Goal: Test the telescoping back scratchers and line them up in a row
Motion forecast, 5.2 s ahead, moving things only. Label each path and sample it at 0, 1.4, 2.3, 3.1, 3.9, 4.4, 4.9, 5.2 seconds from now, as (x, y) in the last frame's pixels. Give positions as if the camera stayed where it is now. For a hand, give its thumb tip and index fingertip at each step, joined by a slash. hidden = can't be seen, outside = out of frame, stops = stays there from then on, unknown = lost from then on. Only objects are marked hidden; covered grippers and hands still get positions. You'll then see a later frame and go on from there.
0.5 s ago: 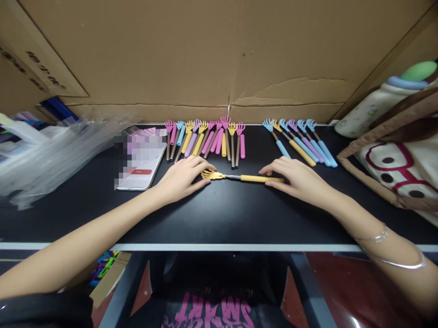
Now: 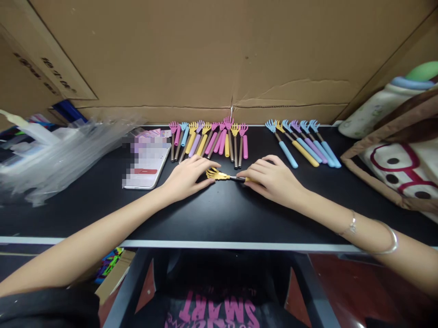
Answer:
yellow back scratcher: (244, 179) (276, 160) (276, 141) (278, 145) (281, 144) stops
right hand: (246, 180)/(240, 177) (273, 158)/(274, 156) (273, 133)/(271, 133) (270, 138)/(267, 129) (274, 136)/(272, 132) (245, 146)/(240, 136) (241, 155)/(238, 144) (247, 157)/(244, 145)

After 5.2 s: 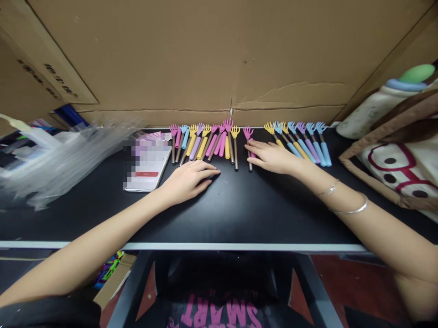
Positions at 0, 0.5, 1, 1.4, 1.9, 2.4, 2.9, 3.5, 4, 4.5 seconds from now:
pink scratcher claw with metal shaft: (249, 149) (255, 159) (261, 170) (270, 177) (257, 188) (226, 185) (213, 179) (212, 178) (209, 171) (208, 163)
pink scratcher handle: (253, 152) (262, 165) (272, 177) (284, 180) (273, 186) (246, 181) (273, 179) (282, 178) (281, 177) (279, 175)
left hand: (210, 180)/(220, 173) (210, 181)/(219, 173) (210, 181)/(219, 173) (210, 181)/(219, 174) (213, 181)/(219, 174) (216, 185)/(220, 179) (197, 178)/(199, 176) (211, 181)/(211, 175) (207, 171)/(206, 170) (204, 162)/(204, 160)
right hand: (247, 159)/(243, 147) (258, 174)/(249, 159) (260, 170)/(259, 161) (273, 180)/(267, 172) (268, 190)/(256, 184) (235, 185)/(227, 182) (263, 180)/(254, 179) (277, 181)/(270, 172) (278, 179)/(271, 176) (277, 176)/(271, 175)

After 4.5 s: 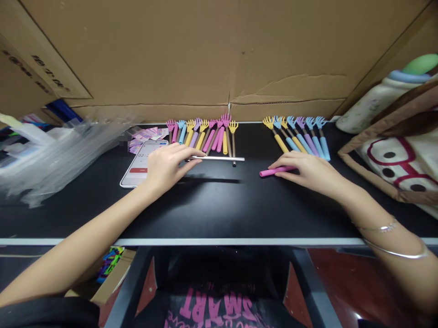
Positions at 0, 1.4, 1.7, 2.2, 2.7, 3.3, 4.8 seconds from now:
pink scratcher handle: (278, 170) (277, 147) (272, 153) (267, 155) (266, 155) (266, 156) (265, 158)
right hand: (275, 171)/(270, 170) (271, 150)/(267, 147) (269, 158)/(261, 151) (265, 159)/(260, 152) (263, 158)/(258, 152) (263, 159)/(258, 152) (263, 159)/(257, 156)

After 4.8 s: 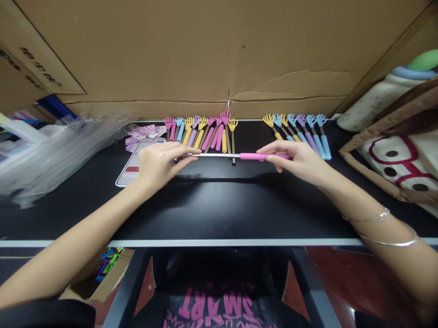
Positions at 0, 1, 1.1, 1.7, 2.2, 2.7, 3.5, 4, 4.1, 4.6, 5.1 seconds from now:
right hand: (263, 158)/(257, 155) (265, 158)/(257, 154) (265, 158)/(256, 154) (264, 159)/(255, 160) (264, 157)/(258, 157) (265, 152)/(267, 153) (269, 153)/(274, 159) (265, 156)/(268, 155) (265, 155)/(268, 155) (269, 151)/(271, 155) (264, 155)/(269, 160)

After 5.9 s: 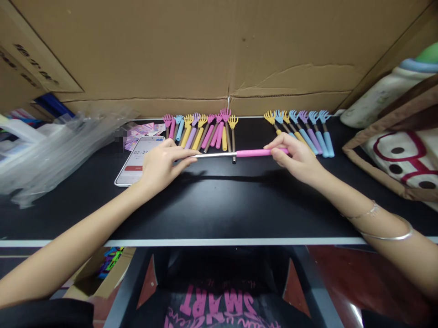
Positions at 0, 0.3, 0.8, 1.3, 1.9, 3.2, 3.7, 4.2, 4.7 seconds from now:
pink scratcher claw with metal shaft: (201, 156) (200, 156) (200, 159) (200, 160) (199, 154) (199, 158) (199, 159) (201, 165) (200, 155)
pink scratcher handle: (262, 152) (263, 155) (260, 160) (260, 157) (261, 154) (259, 157) (258, 161) (259, 162) (262, 152)
left hand: (196, 156)/(197, 154) (197, 157)/(198, 152) (196, 158)/(195, 158) (198, 160)/(198, 161) (195, 156)/(197, 149) (198, 158)/(198, 155) (197, 159)/(197, 156) (200, 164)/(200, 168) (197, 157)/(198, 154)
right hand: (268, 150)/(267, 151) (269, 147)/(271, 154) (264, 155)/(265, 160) (264, 159)/(260, 156) (270, 148)/(264, 153) (262, 153)/(260, 156) (261, 154)/(261, 162) (263, 161)/(259, 160) (271, 150)/(264, 147)

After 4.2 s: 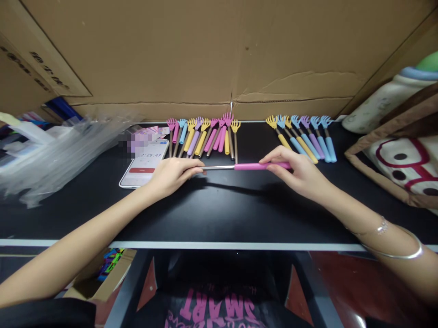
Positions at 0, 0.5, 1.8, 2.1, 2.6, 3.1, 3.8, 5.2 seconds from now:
pink scratcher claw with metal shaft: (204, 169) (203, 159) (201, 158) (201, 159) (201, 159) stops
pink scratcher handle: (261, 167) (264, 156) (263, 162) (264, 164) (262, 164) (262, 163) (263, 161) (260, 161)
left hand: (203, 167)/(202, 171) (200, 160)/(200, 158) (192, 157)/(193, 154) (194, 158)/(195, 154) (194, 160)/(192, 157) (196, 160)/(194, 159) (197, 161)/(196, 158) (202, 162)/(201, 159)
right hand: (265, 165)/(261, 164) (274, 155)/(267, 152) (271, 163)/(276, 174) (273, 160)/(283, 176) (268, 163)/(279, 176) (268, 163)/(270, 167) (270, 159)/(270, 171) (266, 158)/(262, 163)

